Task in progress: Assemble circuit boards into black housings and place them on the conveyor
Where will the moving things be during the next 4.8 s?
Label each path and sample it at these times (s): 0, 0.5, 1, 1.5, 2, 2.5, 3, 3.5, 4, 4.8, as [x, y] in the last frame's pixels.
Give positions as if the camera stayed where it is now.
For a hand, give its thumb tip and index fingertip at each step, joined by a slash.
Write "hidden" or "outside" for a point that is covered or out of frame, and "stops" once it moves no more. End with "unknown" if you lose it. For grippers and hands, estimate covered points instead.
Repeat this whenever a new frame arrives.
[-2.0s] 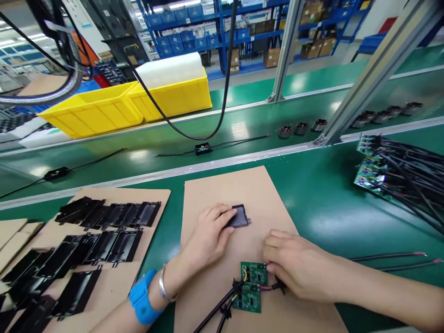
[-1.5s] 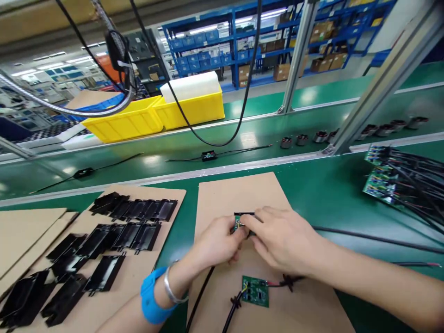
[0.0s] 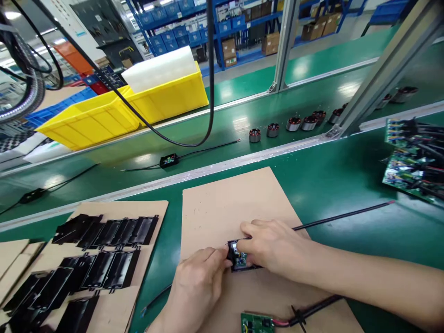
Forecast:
black plastic housing: [242, 255] [243, 259] [231, 269] [242, 259] [241, 254] [239, 258] [249, 252] [253, 250] [232, 260] [147, 166]
green circuit board with cables: [241, 256] [242, 258] [244, 257] [246, 255] [243, 253] [243, 257] [250, 245] [253, 244] [234, 253] [147, 165]
black plastic housing: [129, 231] [129, 231] [129, 231] [129, 231] [129, 231] [129, 231] [129, 231] [129, 231] [129, 231] [140, 231]
left hand: [221, 258]/[230, 253] [216, 272]/[228, 254] [219, 261]/[228, 266] [244, 277]/[259, 265] [243, 273]/[253, 262] [240, 272]/[253, 265] [238, 278]/[258, 255] [251, 281]/[257, 256] [223, 253]/[222, 222] [163, 190]/[161, 180]
right hand: [249, 253]/[248, 253] [244, 256]/[245, 254] [230, 249]/[227, 248] [262, 275]/[250, 249] [281, 243]/[270, 240] [271, 248]/[270, 258] [263, 250]/[264, 253] [267, 249]/[267, 253] [273, 223]/[266, 224] unknown

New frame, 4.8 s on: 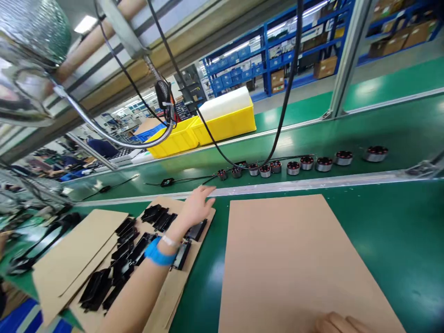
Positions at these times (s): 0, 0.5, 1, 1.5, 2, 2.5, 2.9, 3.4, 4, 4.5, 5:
green circuit board with cables: hidden hidden hidden [302, 305] [303, 315] [299, 310] [300, 310] [303, 314] [291, 312] [315, 311] [311, 308]
black plastic housing: [195, 227] [201, 230] [322, 326] [304, 307] [301, 309] [301, 311] [304, 311] [308, 312] [294, 314] [312, 312] [306, 308]
black plastic housing: [197, 228] [208, 224] [302, 271] [297, 261] stops
left hand: [216, 198]/[215, 190] [206, 221]/[205, 222] [310, 299]/[316, 287] outside outside/[293, 289] [285, 331]/[290, 286] [276, 309]/[277, 316] [273, 304]/[288, 312] [266, 317]/[282, 304] outside/[325, 326] [297, 331]/[313, 324]

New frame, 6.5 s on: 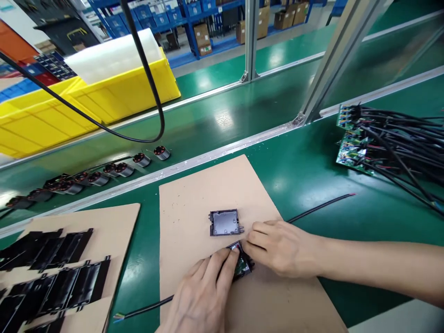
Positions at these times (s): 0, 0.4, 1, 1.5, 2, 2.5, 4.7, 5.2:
green circuit board with cables: [239, 262] [227, 251] [222, 285] [181, 128] [21, 188] stops
black plastic housing: [236, 262] [225, 253] [216, 308] [180, 128] [21, 189] stops
black plastic housing: [225, 222] [225, 222] [225, 222] [225, 222] [223, 253] hidden [233, 265] [233, 265]
left hand: [217, 291]/[236, 251] [228, 292]/[239, 254] [222, 281]/[217, 244] [185, 147]/[180, 129] unknown
right hand: [253, 251]/[254, 253] [250, 256]/[252, 259] [257, 247]/[250, 250] [250, 112]/[246, 106] [242, 262]/[232, 246] [403, 122]/[389, 120] [272, 283]/[269, 266] [269, 275]/[275, 272]

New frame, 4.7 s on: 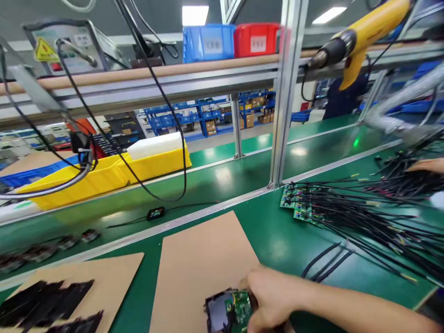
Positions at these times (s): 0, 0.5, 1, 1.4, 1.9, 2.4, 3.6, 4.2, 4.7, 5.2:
black plastic housing: [220, 312] [220, 312] [220, 312] [216, 303] [217, 290] [209, 284] stops
green circuit board with cables: [241, 305] [233, 301] [222, 297] [214, 298] [206, 272] [203, 279] [203, 280] [207, 281] [208, 279] [207, 283]
green circuit board with cables: [240, 323] [244, 332] outside stops
right hand: [253, 328]/[251, 309] outside/[259, 322] [242, 292]/[243, 299] [231, 300]/[231, 296] [226, 273]/[223, 276] [218, 277]/[217, 280] [218, 282]/[216, 283] [217, 284]/[216, 283] [218, 284]/[214, 272] [206, 292]/[210, 273]

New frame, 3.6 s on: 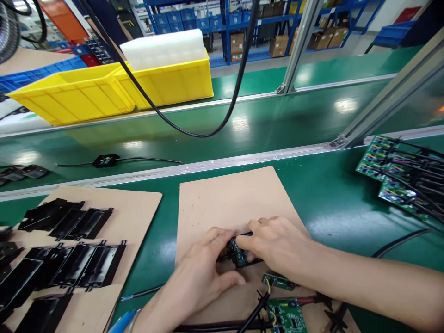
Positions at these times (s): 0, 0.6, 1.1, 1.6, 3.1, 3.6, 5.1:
black plastic housing: [241, 251] [244, 251] [244, 251] [246, 256] [253, 249] [255, 247] [212, 142]
green circuit board with cables: [240, 253] [244, 252] [245, 250] [247, 259] [255, 247] [256, 241] [212, 142]
left hand: [235, 271]/[237, 236] [219, 258]/[229, 255] [213, 259]/[227, 254] [219, 259]/[231, 253] [233, 271]/[257, 259] [254, 276]/[269, 251] [185, 204]/[191, 183]
right hand: [251, 247]/[248, 248] [248, 248]/[249, 248] [250, 249]/[247, 236] [237, 257]/[242, 237] [279, 244]/[276, 254] [276, 246]/[274, 248] unknown

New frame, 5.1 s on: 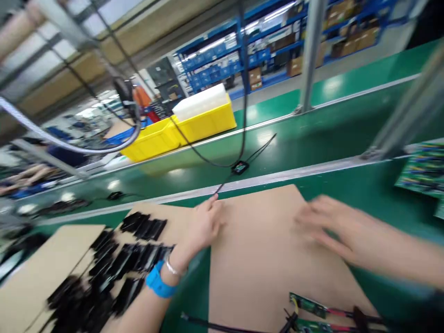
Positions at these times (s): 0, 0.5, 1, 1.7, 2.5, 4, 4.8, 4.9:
black plastic housing: [240, 167] [240, 167] [213, 172] [197, 180] stops
green circuit board with cables: [240, 167] [240, 167] [213, 172] [197, 180] stops
green circuit board with cables: [308, 305] [308, 305] [308, 305] [300, 297] [268, 265] [278, 285] [268, 283] [267, 283]
black plastic housing: [156, 229] [154, 229] [155, 229] [260, 238] [265, 239] stops
black plastic housing: [145, 228] [144, 232] [144, 236] [272, 269] [274, 279] [277, 278] [281, 276] [280, 275]
left hand: [216, 218]/[220, 201] [155, 229]/[149, 226] [157, 231]/[149, 225] [268, 280]/[272, 244] [271, 281]/[263, 258] [251, 286]/[264, 285] [248, 278]/[259, 267] [248, 280]/[260, 271]

